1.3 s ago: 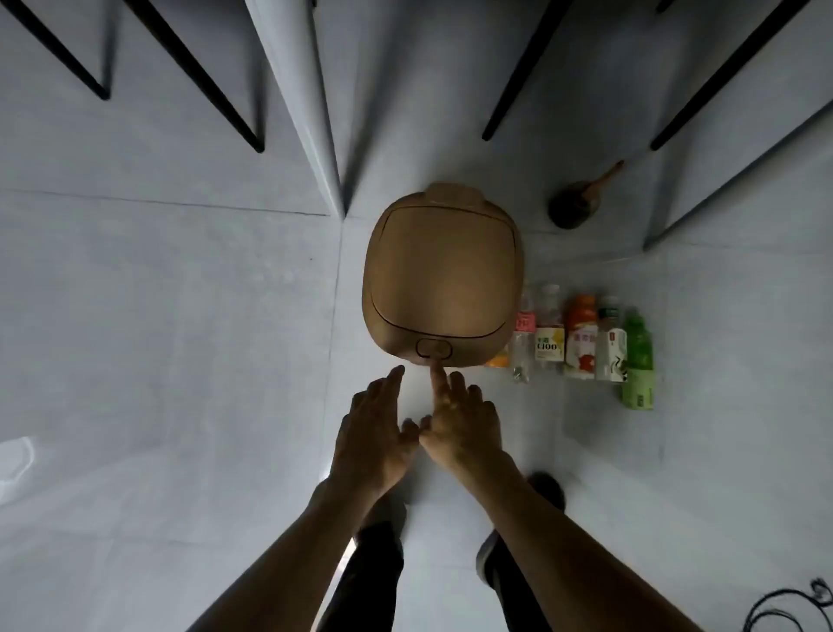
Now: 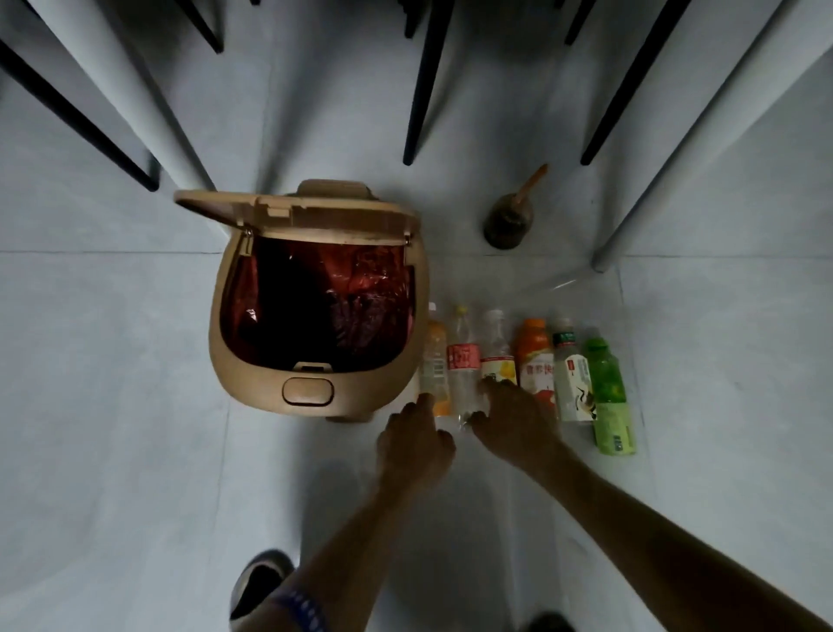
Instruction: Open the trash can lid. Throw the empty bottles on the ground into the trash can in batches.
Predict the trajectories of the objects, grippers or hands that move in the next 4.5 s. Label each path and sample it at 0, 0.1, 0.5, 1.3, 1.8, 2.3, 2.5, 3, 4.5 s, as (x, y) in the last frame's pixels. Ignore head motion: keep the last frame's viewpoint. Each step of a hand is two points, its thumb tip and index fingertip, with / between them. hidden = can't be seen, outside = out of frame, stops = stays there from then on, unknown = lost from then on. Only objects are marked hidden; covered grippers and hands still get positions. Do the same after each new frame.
orange-label bottle with white cap: (437, 365) (437, 365) (439, 383) (271, 321) (322, 396) hidden hidden hidden hidden
clear cola bottle with red label and yellow cap: (463, 366) (463, 366) (468, 381) (515, 248) (360, 326) (360, 326) (360, 326) (360, 326) hidden
clear bottle with white and yellow C100 label: (497, 360) (497, 360) (497, 360) (497, 360) (497, 360) (497, 360) (502, 361) (502, 336) hidden
orange bottle with orange cap: (536, 367) (536, 367) (536, 367) (536, 367) (536, 367) (536, 367) (535, 369) (556, 329) hidden
left hand: (444, 428)/(431, 392) (451, 406)/(429, 368) (463, 395)/(438, 377) (344, 380)/(317, 294) (480, 428)/(503, 371) (555, 410)/(526, 374) (542, 405)/(512, 374) (533, 404)/(535, 363) (619, 408)/(634, 367)
right hand: (474, 401)/(479, 384) (480, 380)/(482, 375) (456, 370)/(469, 360) (484, 309)/(502, 238) (523, 323)/(549, 289) (564, 386)/(578, 370) (532, 387)/(549, 374) (542, 381)/(544, 338) (644, 394)/(674, 368)

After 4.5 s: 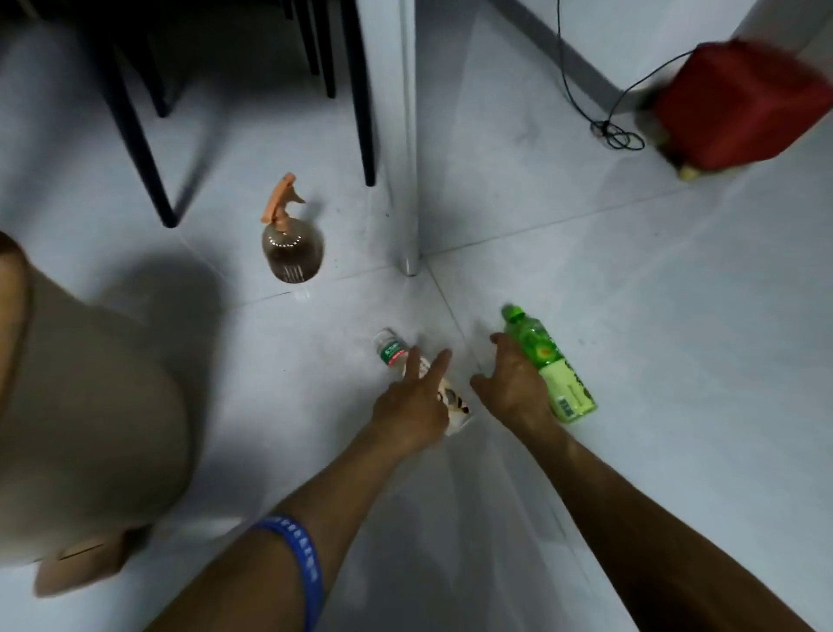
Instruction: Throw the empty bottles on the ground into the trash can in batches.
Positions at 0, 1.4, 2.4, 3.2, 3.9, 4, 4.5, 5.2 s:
clear bottle with white label and green neck band: (427, 382) outside hidden hidden outside stops
green tea bottle: (549, 365) (107, 183) outside outside outside outside outside outside
left hand: (444, 406)/(447, 353) outside outside outside outside outside outside outside
right hand: (474, 380)/(495, 340) outside outside outside outside outside outside outside

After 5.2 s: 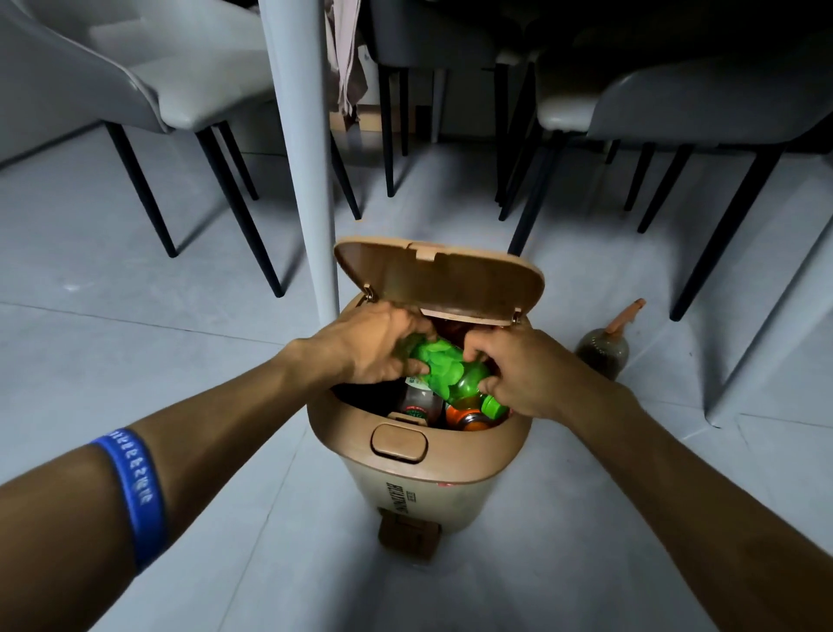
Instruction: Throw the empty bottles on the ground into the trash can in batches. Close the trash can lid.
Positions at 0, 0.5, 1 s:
brown trash can lid: (440, 279) (440, 279) (426, 354)
left hand: (429, 368)/(433, 337) (338, 239)/(335, 213) (364, 371)/(376, 330)
right hand: (481, 382)/(463, 358) (586, 276)/(569, 270) (489, 394)/(478, 347)

